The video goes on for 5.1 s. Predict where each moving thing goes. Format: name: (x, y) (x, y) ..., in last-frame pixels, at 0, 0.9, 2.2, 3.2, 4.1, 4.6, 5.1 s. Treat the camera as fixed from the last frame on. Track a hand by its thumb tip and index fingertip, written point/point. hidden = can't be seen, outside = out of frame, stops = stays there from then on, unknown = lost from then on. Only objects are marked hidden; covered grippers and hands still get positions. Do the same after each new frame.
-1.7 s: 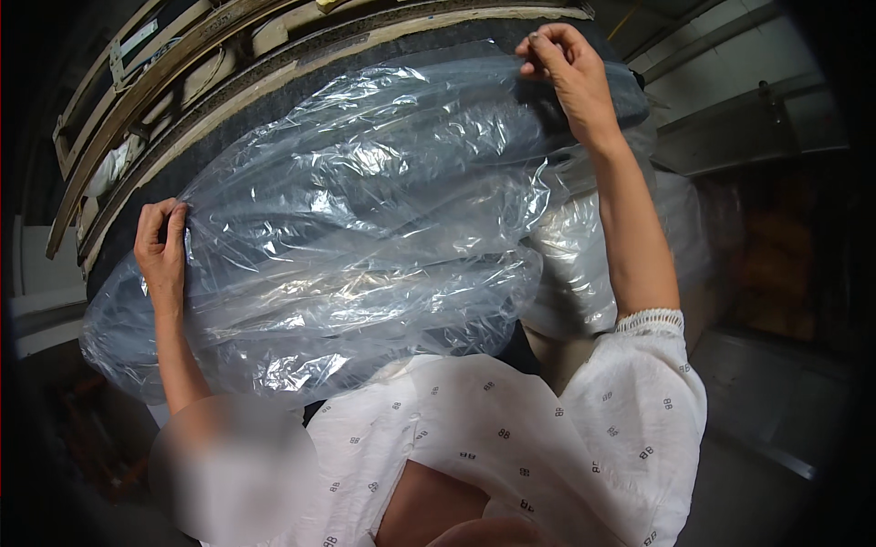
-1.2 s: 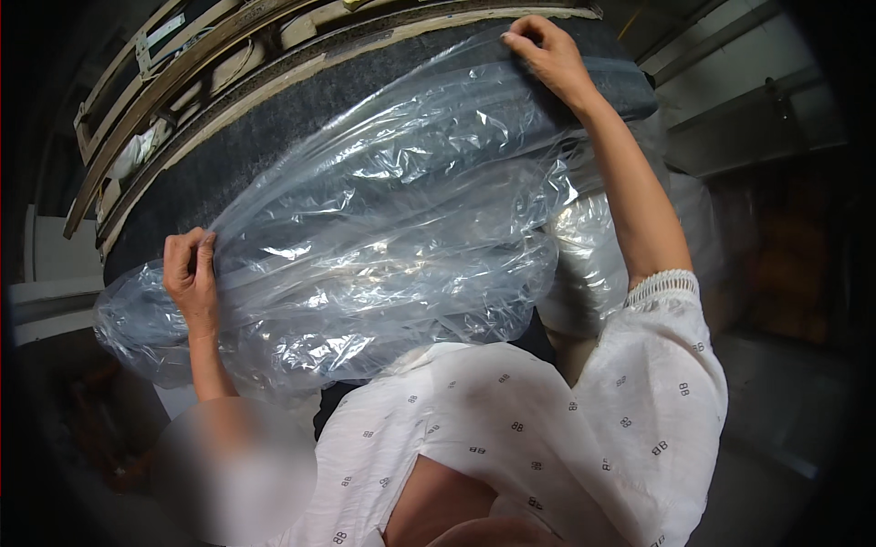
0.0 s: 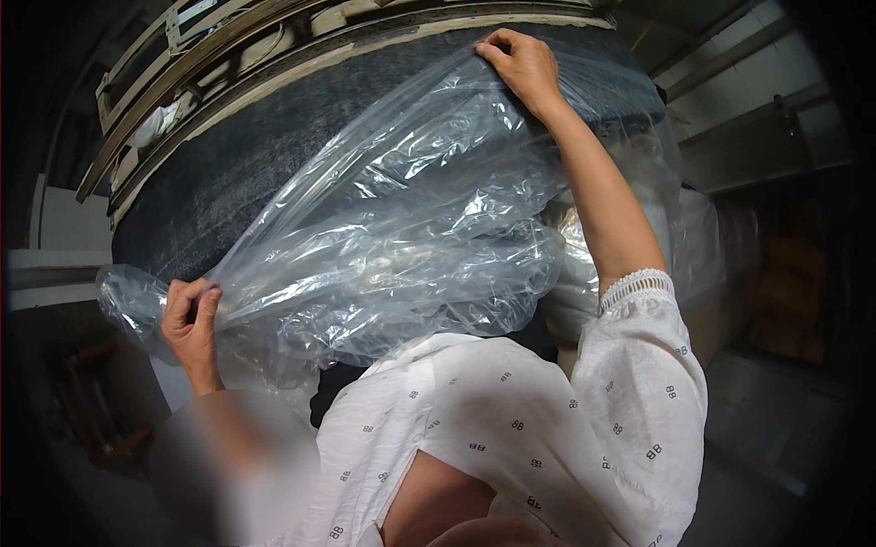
large clear plastic bag: (390, 219) (353, 193) (344, 209) (472, 211) (467, 216) (444, 202) (491, 168)
left hand: (217, 291)/(211, 289) (191, 116)/(192, 118) (120, 279)/(138, 287) (486, 87)/(492, 74) (98, 238)/(96, 238) (103, 267)/(101, 268) (102, 250)/(100, 252)
right hand: (483, 49)/(489, 47) (483, 2)/(489, 4) (458, 60)/(463, 51) (556, 108)/(539, 88) (734, 130)/(736, 132) (634, 123)/(642, 109) (742, 92)/(751, 89)

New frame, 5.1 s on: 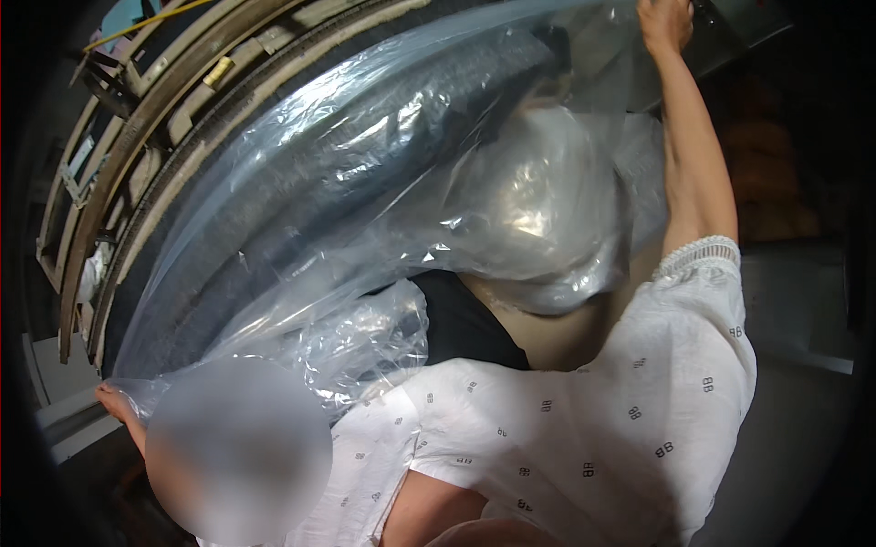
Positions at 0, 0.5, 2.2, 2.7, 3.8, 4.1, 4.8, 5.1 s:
large clear plastic bag: (370, 205) (343, 220) (296, 341) (307, 266) (297, 269) (291, 289) (270, 280) (265, 270)
left hand: (100, 384)/(99, 386) (109, 420)/(109, 420) (93, 393)/(93, 392) (106, 399)/(107, 394) (116, 451)/(116, 446) (146, 497)/(143, 490) (94, 331)/(95, 329) (93, 315)/(94, 317)
right hand: outside (469, 22)/(476, 2) (576, 110)/(559, 111) (508, 80)/(467, 46) (338, 60)/(349, 50) (323, 66)/(329, 52) outside outside

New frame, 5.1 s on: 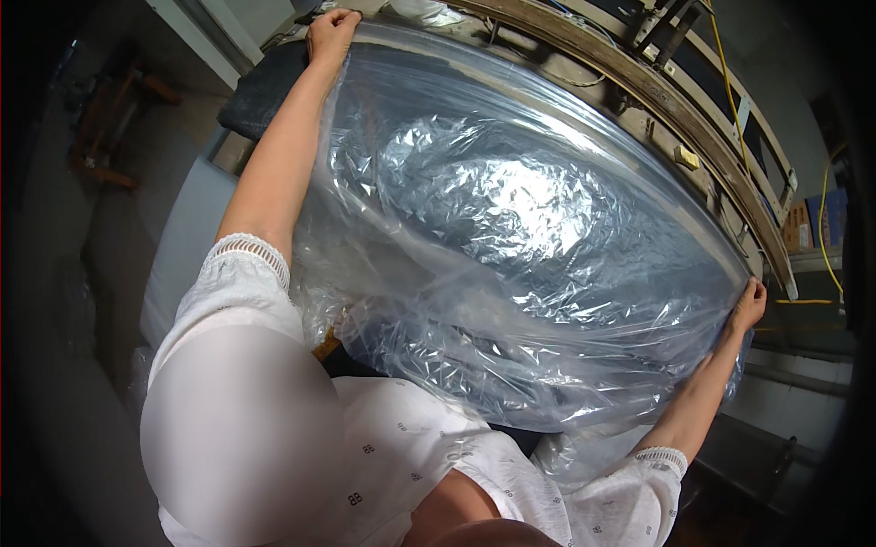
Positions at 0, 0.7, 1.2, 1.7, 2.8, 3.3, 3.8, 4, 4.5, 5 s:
large clear plastic bag: (506, 246) (493, 249) (478, 240) (588, 341) (585, 321) (547, 340) (556, 319) (535, 277) (532, 250) (534, 246)
left hand: (360, 15)/(353, 16) (321, 12)/(320, 23) (190, 25)/(185, 43) (542, 122)/(541, 114) (327, 139)/(319, 138) (283, 295)/(272, 291) (251, 149)/(259, 138) (312, 52)/(323, 47) (386, 19)/(384, 19) (346, 14)/(344, 23)
right hand: (753, 279)/(752, 280) (768, 296)/(764, 299) (689, 444)/(689, 435) (654, 416)/(663, 400) (705, 309)/(710, 309) (699, 270)/(705, 274) (769, 267)/(765, 268) (758, 257)/(756, 254) (724, 237)/(732, 244) (748, 252)/(744, 260)

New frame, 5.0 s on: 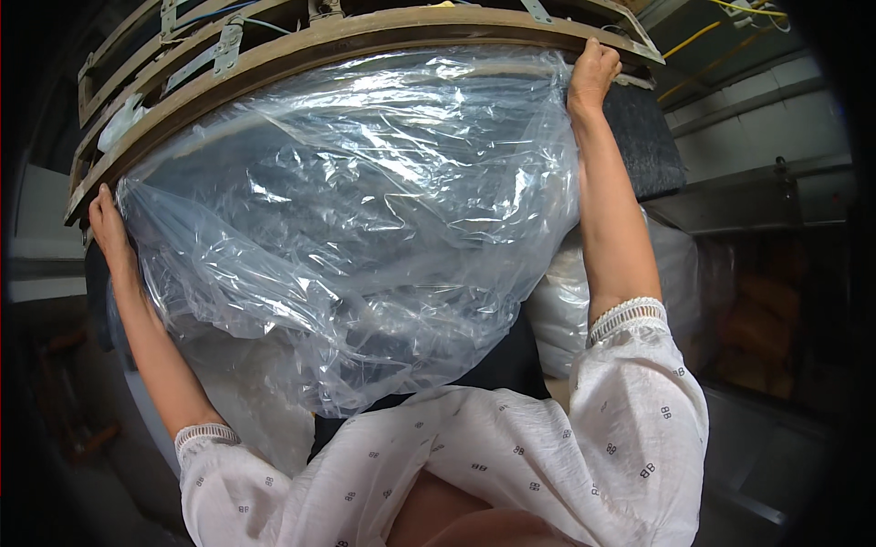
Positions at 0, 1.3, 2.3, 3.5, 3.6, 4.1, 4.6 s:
large clear plastic bag: (363, 219) (410, 360) (478, 404) (308, 298) (297, 303) (344, 283) (420, 257)
left hand: (101, 186)/(109, 189) (328, 247)/(334, 207) (64, 270)/(71, 243) (109, 275)/(102, 278) (106, 283)/(98, 283) (95, 312)/(95, 298) (68, 326)/(65, 320)
right hand: (588, 38)/(593, 48) (489, 274)/(456, 246) (803, 275)/(801, 250) (631, 113)/(631, 95) (621, 122)/(621, 101) (603, 127)/(598, 98) (650, 131)/(646, 116)

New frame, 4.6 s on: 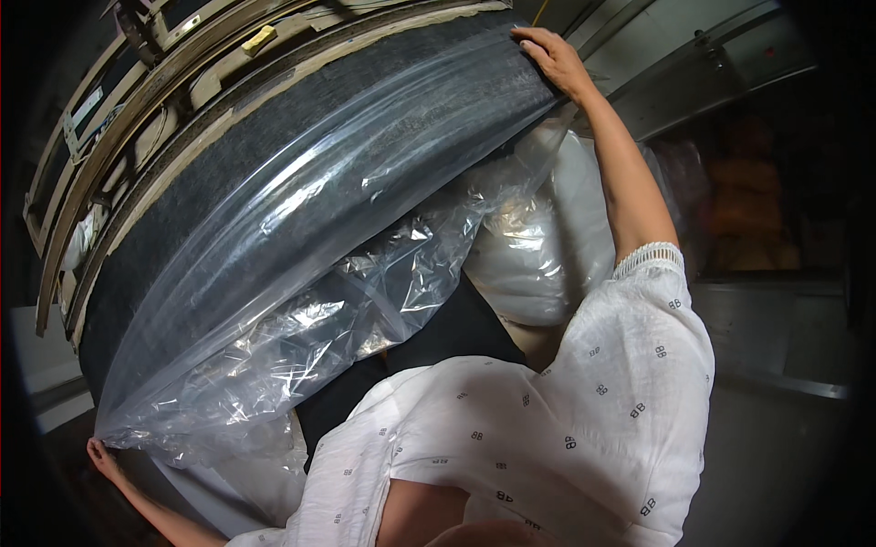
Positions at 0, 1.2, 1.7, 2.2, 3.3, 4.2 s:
large clear plastic bag: (335, 260) (345, 239) (258, 295) (258, 291) (239, 396) (325, 271)
left hand: (91, 437)/(87, 433) (86, 381)/(86, 378) (87, 356)/(87, 362) (82, 340)/(82, 337) (73, 338)/(70, 337) (80, 362)/(79, 366)
right hand: (524, 48)/(515, 35) (555, 36)/(559, 34) (515, 40)/(504, 18) (414, 111)/(402, 132) (702, 276)/(681, 164) (644, 41)/(645, 33)

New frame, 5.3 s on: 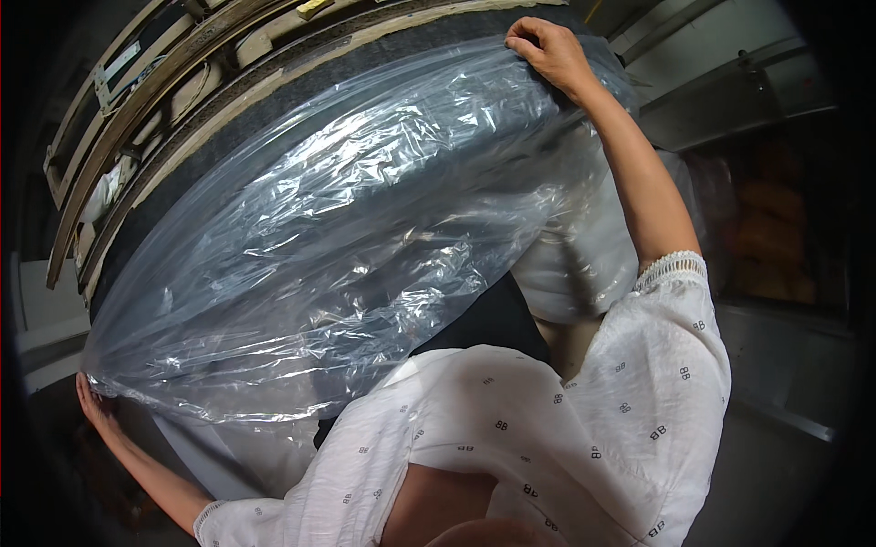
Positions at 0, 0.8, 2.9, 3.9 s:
large clear plastic bag: (356, 239) (302, 231) (259, 295) (273, 294)
left hand: (81, 382)/(79, 373) (76, 301)/(81, 303) (70, 360)/(75, 339) (97, 360)/(99, 357)
right hand: (511, 40)/(515, 37) outside (596, 24)/(604, 28) (598, 28)/(607, 28)

